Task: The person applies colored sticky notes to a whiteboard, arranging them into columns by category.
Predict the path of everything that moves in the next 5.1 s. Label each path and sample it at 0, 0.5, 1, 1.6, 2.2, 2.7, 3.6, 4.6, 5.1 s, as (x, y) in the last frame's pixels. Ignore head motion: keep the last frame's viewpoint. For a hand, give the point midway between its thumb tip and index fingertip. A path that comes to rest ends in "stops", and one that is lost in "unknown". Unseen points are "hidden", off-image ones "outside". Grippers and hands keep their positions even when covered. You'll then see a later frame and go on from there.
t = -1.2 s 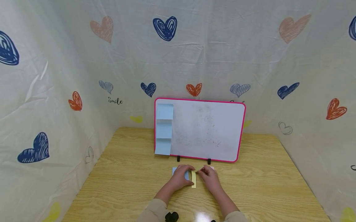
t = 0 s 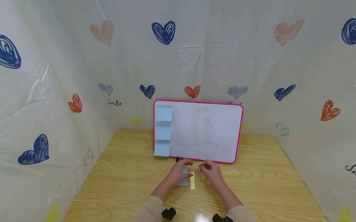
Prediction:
yellow sticky note strip: (198, 166) (196, 153) (191, 139) (188, 130) (185, 120) (185, 117) stops
left hand: (192, 171) (190, 159) (190, 146) (187, 133) (184, 125) (184, 122) (184, 120) (184, 122) (185, 126)
right hand: (198, 169) (195, 156) (191, 142) (188, 132) (184, 125) (182, 121) (181, 123) (182, 124) (184, 126)

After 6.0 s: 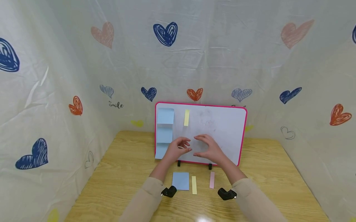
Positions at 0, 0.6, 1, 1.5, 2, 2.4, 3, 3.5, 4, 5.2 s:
left hand: (189, 146) (190, 159) (191, 168) (191, 177) (191, 182) (191, 184) stops
right hand: (192, 147) (194, 161) (195, 171) (194, 181) (193, 186) (193, 188) (192, 187) (192, 186) (195, 185) (195, 183)

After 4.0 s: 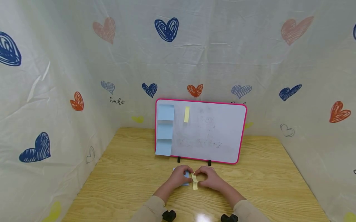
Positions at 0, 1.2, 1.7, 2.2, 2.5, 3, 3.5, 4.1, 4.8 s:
yellow sticky note strip: (195, 178) (196, 175) (197, 172) (198, 169) (198, 169) (197, 169) (197, 169) (195, 168) (193, 155)
left hand: (191, 179) (193, 180) (193, 179) (193, 179) (193, 179) (192, 179) (192, 179) (193, 179) (189, 159)
right hand: (194, 181) (195, 179) (195, 176) (197, 171) (196, 170) (197, 172) (197, 172) (198, 169) (192, 159)

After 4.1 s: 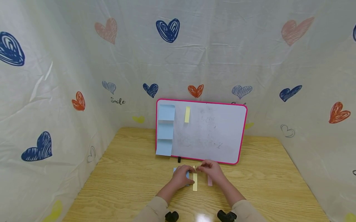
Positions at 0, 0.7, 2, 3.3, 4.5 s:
yellow sticky note strip: (196, 168) (193, 156) (187, 139) (186, 131) (185, 131)
left hand: (193, 179) (189, 159) (187, 144) (185, 136) (186, 142)
right hand: (198, 169) (193, 159) (186, 143) (181, 140) (185, 142)

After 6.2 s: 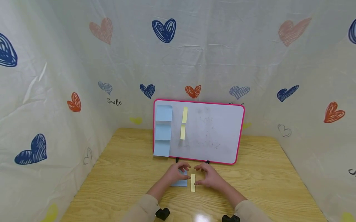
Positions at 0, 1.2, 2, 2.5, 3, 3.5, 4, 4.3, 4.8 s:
yellow sticky note strip: (193, 183) (193, 183) (193, 183) (194, 183) (193, 182) (193, 182) (194, 181) (194, 179) (194, 175)
left hand: (189, 175) (191, 182) stops

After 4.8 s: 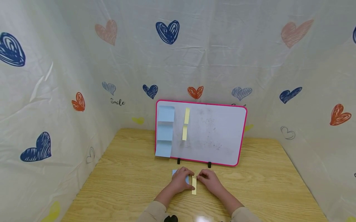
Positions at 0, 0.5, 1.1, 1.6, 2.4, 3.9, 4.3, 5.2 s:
yellow sticky note strip: (196, 176) (197, 175) (198, 173) (198, 173) (197, 171) (183, 157) (182, 153) (182, 151)
left hand: (193, 184) (193, 183) (193, 183) (193, 184) (193, 181) (182, 160) (180, 158) (180, 156)
right hand: (196, 180) (197, 179) (197, 179) (197, 178) (197, 172) (183, 159) (182, 156) (181, 158)

